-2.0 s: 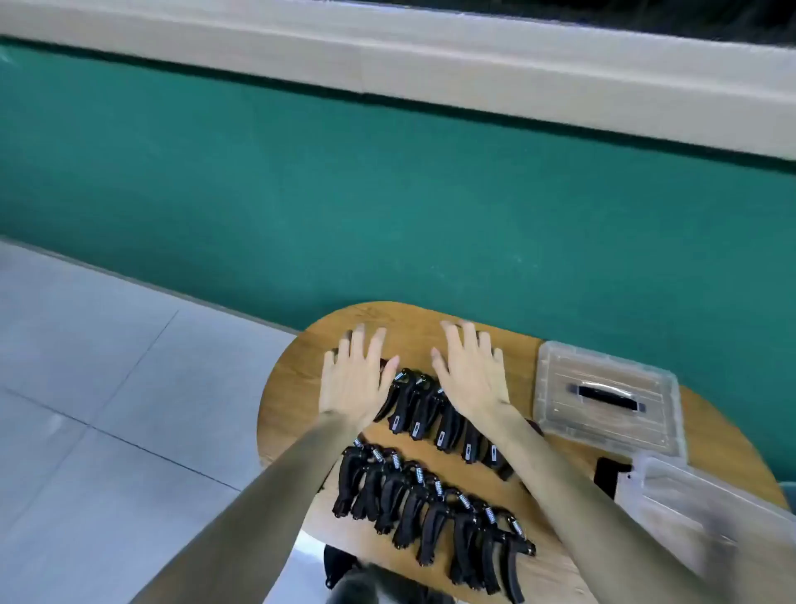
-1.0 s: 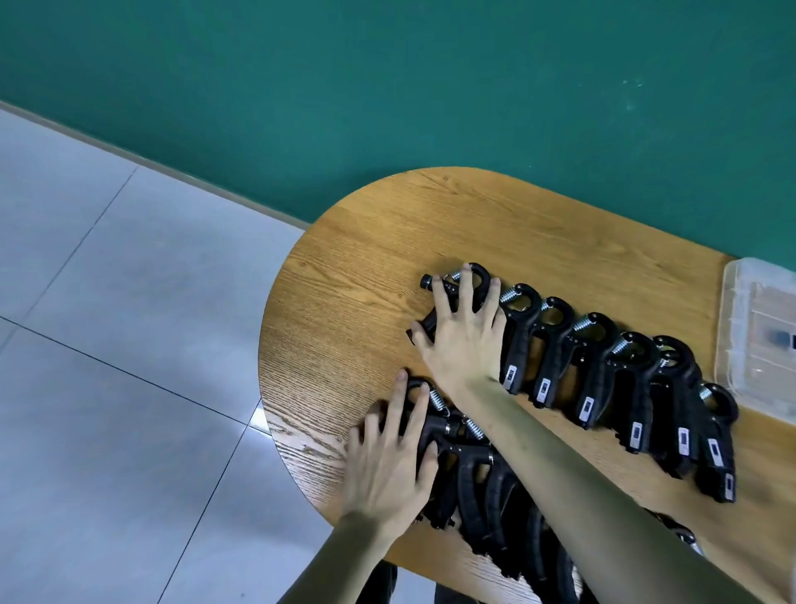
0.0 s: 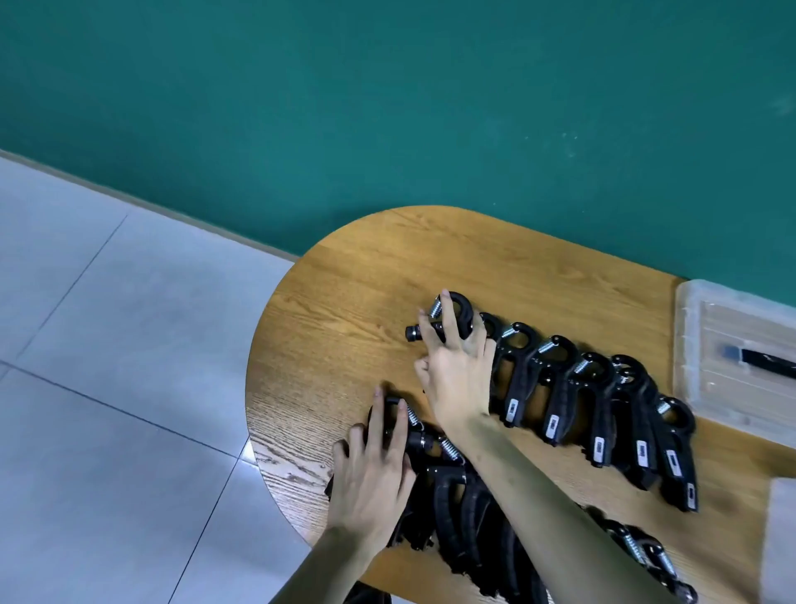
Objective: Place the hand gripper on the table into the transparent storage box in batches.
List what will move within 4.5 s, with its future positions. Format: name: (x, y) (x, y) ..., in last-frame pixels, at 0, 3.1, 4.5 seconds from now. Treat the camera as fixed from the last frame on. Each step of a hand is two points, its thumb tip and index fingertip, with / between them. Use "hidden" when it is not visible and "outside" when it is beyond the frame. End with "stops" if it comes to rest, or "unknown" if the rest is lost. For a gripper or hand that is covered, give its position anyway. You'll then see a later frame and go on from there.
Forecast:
black hand gripper with counter: (448, 340) hidden outside
black hand gripper: (383, 448) outside outside
black hand gripper with counter: (488, 349) (488, 349) (470, 354)
left hand: (410, 457)/(396, 396) outside (455, 491)/(442, 430)
right hand: (434, 368)/(430, 318) outside (433, 357)/(463, 313)

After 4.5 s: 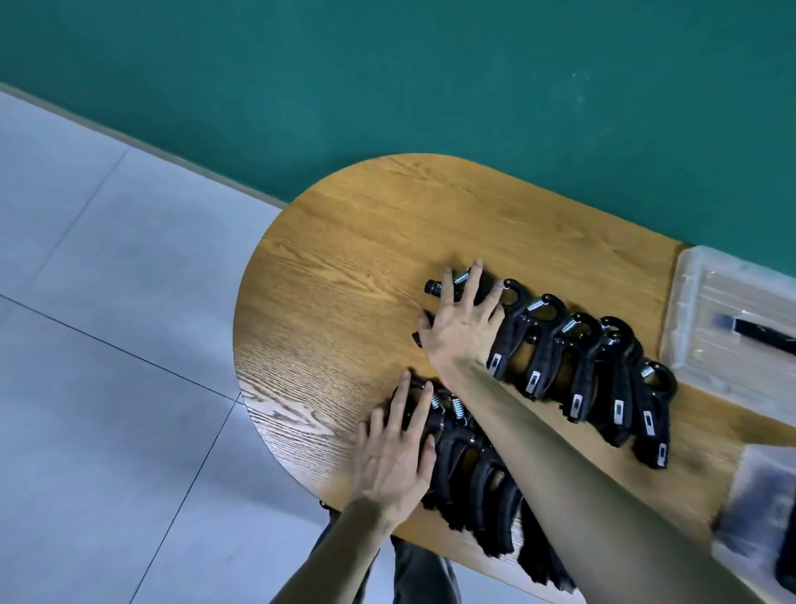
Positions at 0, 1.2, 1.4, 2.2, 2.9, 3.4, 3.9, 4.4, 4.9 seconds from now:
black hand gripper with counter: (458, 309) outside outside outside outside outside stops
black hand gripper: (404, 430) (669, 409) outside outside outside outside hidden hidden hidden
left hand: (431, 437)/(422, 379) (663, 410)/(674, 322) outside outside (789, 546)/outside outside outside (561, 429)/(544, 364) (475, 451)/(467, 400)
right hand: (420, 310)/(453, 267) (729, 455)/(762, 379) outside outside outside outside outside (638, 412)/(652, 356) (494, 368)/(510, 319)

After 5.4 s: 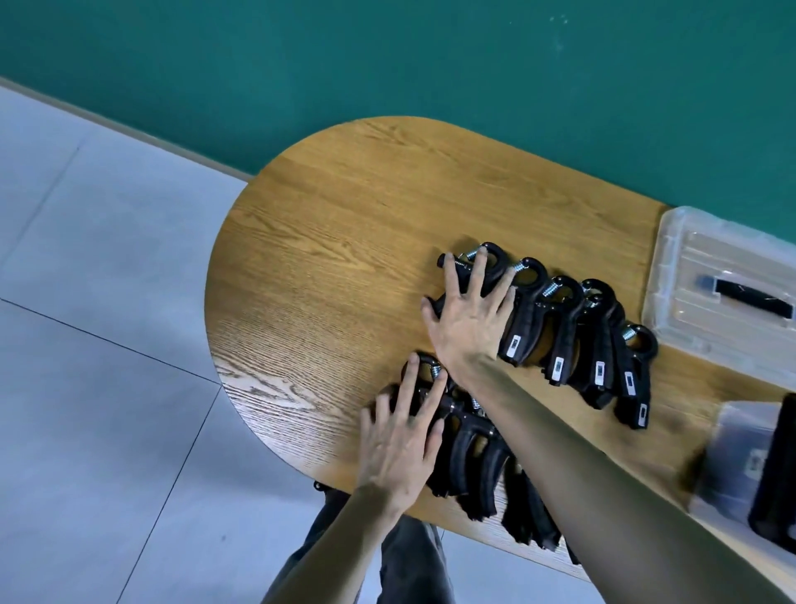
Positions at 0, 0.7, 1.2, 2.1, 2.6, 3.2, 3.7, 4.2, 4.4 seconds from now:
black hand gripper with counter: (470, 286) (472, 289) (579, 310) outside outside outside stops
black hand gripper: (414, 399) (410, 394) (462, 342) outside outside outside hidden hidden hidden
left hand: (442, 420)/(438, 368) (434, 420)/(433, 359) (484, 368)/(490, 300) outside outside outside outside (534, 440)/(499, 385) (496, 440)/(468, 384)
right hand: (425, 297)/(457, 252) (458, 303)/(460, 247) (554, 346)/(567, 278) outside outside outside outside (636, 401)/(644, 352) (559, 371)/(562, 327)

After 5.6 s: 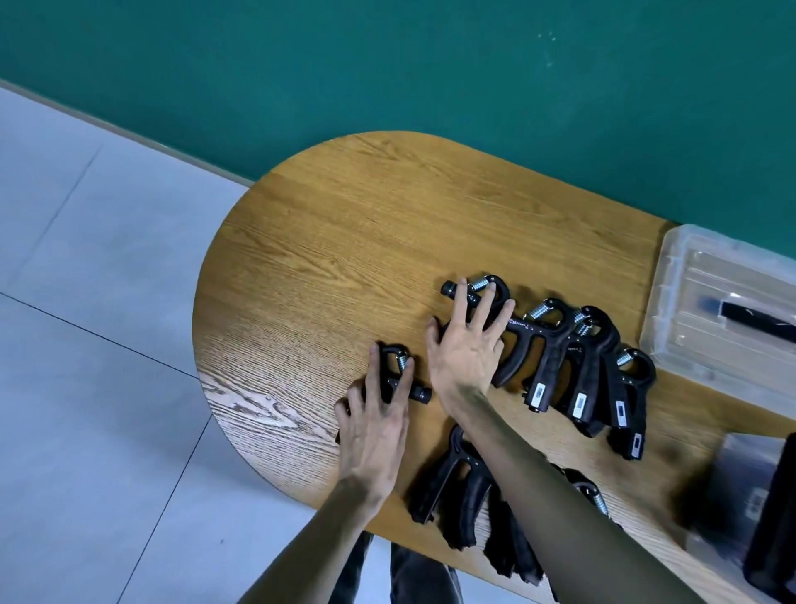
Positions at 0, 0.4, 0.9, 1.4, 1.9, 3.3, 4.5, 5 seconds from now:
black hand gripper with counter: (475, 318) (460, 333) (557, 355) outside outside outside stops
black hand gripper: (386, 391) (377, 388) (442, 355) (766, 432) outside outside hidden hidden
black hand gripper: (448, 476) (448, 476) (448, 476) (448, 476) (448, 476) (448, 476) (448, 476) (442, 449)
left hand: (397, 408)/(401, 356) (389, 404)/(389, 350) (461, 372)/(467, 314) (794, 452)/outside outside outside (500, 487)/(490, 423) (457, 486)/(466, 408)
right hand: (432, 319)/(470, 280) (434, 351)/(444, 300) (534, 397)/(542, 328) outside outside outside (521, 372)/(541, 330) (501, 367)/(524, 312)

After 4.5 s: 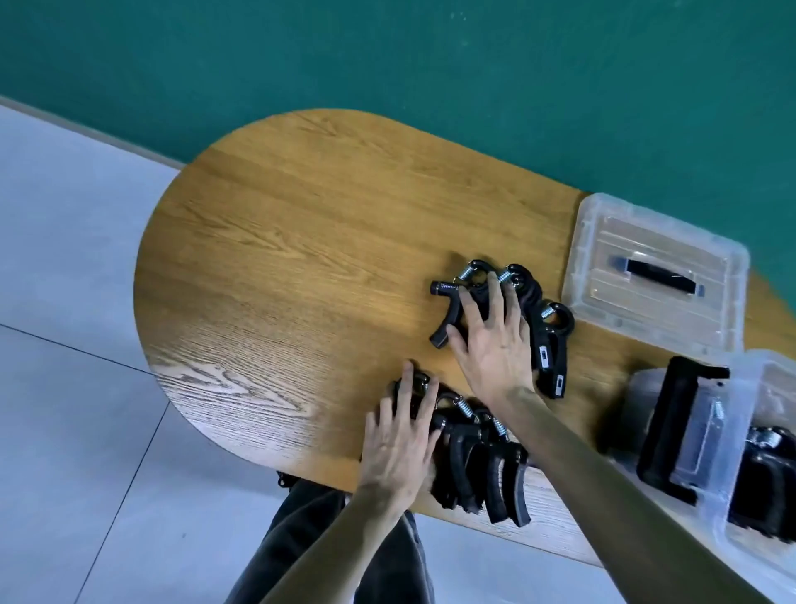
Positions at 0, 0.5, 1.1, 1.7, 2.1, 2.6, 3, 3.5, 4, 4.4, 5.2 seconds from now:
black hand gripper with counter: (464, 301) (465, 302) (474, 318) (631, 361) outside outside (787, 477) stops
black hand gripper: (413, 417) (389, 402) (367, 376) (499, 339) (748, 425) outside (731, 445) (790, 467) hidden hidden hidden
black hand gripper: (458, 448) (458, 448) (458, 448) (458, 448) (458, 448) (458, 448) (458, 448) (458, 448) (458, 448) (458, 448) (415, 422)
left hand: (440, 429)/(429, 372) (404, 435)/(407, 361) (393, 382)/(386, 325) (504, 355)/(534, 285) (724, 437)/(781, 368) (793, 465)/outside (714, 451)/(754, 401) outside (757, 417)/(716, 362) (520, 413)/(498, 360) (434, 434)/(443, 377)
right hand: (454, 324)/(471, 286) (440, 325)/(457, 272) (456, 348)/(462, 296) (593, 405)/(622, 330) outside outside (786, 499)/(795, 441) outside outside (631, 407)/(633, 366) (476, 329)/(491, 297)

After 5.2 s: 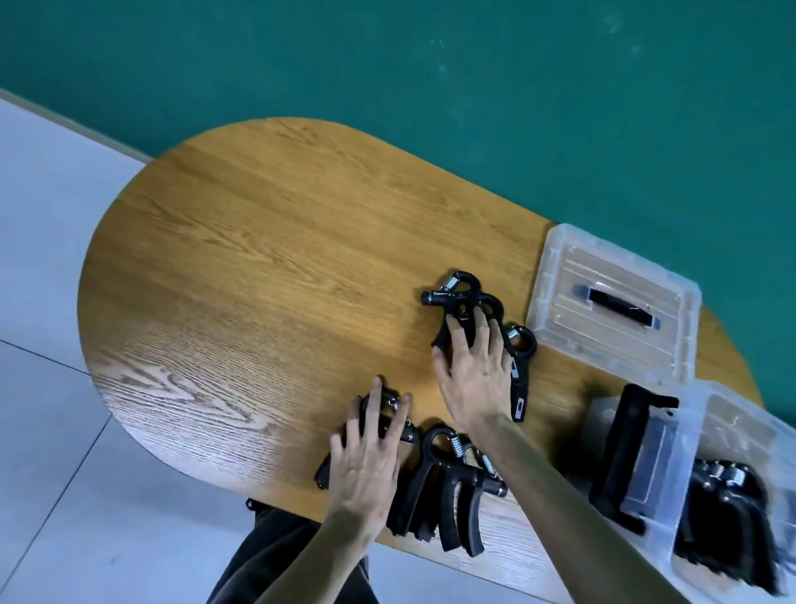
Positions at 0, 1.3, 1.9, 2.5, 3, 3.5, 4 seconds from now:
black hand gripper with counter: (453, 309) (573, 363) outside (770, 522) stops
black hand gripper: (371, 438) (433, 358) (759, 464) (696, 481) stops
left hand: (391, 452)/(402, 392) (468, 373)/(475, 305) (779, 488)/outside (703, 492)/(717, 441) (752, 494)/(728, 442) (628, 429)/(588, 372) (478, 474)/(448, 422)
right hand: (439, 345)/(457, 314) (538, 401)/(578, 326) outside (737, 543)/(776, 490) (775, 522)/(786, 483) (708, 433)/(713, 390) (543, 391)/(541, 359)

